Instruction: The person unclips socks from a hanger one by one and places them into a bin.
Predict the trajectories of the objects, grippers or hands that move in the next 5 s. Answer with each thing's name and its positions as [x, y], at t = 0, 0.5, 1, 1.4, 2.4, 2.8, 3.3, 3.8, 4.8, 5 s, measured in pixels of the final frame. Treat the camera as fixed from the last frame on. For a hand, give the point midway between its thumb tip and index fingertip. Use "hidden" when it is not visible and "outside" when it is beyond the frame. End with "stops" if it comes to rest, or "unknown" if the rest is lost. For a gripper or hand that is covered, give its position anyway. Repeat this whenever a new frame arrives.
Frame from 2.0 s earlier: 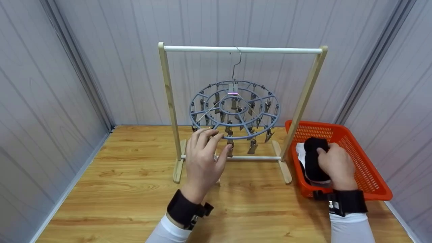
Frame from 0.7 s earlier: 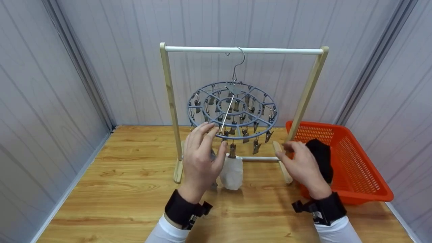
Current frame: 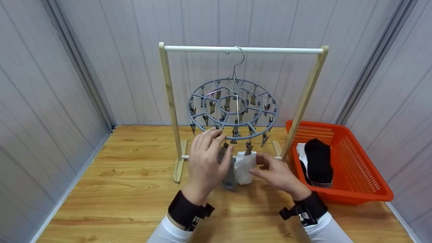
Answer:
white sock: [244, 168] [246, 174] [248, 179] [248, 179] [246, 184] [246, 184] [245, 185] [244, 185] [253, 189] [262, 180]
left hand: [227, 140] [227, 141] [228, 140] [235, 147] [243, 148] [242, 148] [242, 152] stops
right hand: [250, 161] [244, 166] [244, 171] [242, 172] [240, 176] [239, 177] [239, 178] [238, 178] [249, 183] [257, 176]

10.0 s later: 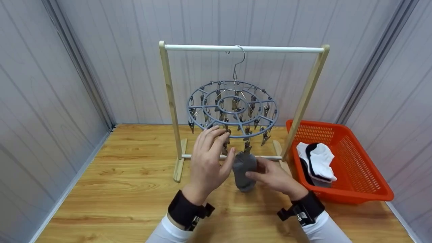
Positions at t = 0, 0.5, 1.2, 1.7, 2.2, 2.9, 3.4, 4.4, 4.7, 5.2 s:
gray sock: [244, 172] [244, 176] [245, 182] [243, 184] [241, 186] [239, 186] [239, 187] [245, 189] [247, 186] [253, 181]
left hand: [230, 140] [231, 142] [237, 149] [240, 146] [241, 150] [240, 151] [239, 153] [239, 150] [237, 147] [224, 138]
right hand: [244, 166] [240, 171] [238, 177] [237, 179] [236, 182] [237, 184] [236, 185] [243, 185] [245, 182] [252, 176]

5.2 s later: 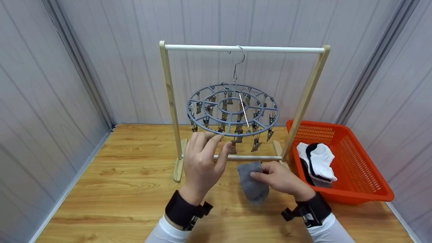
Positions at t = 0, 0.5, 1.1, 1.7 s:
gray sock: [253, 182] [257, 178] [286, 159] [315, 152]
right hand: [252, 176] [256, 172] [284, 145] [316, 137]

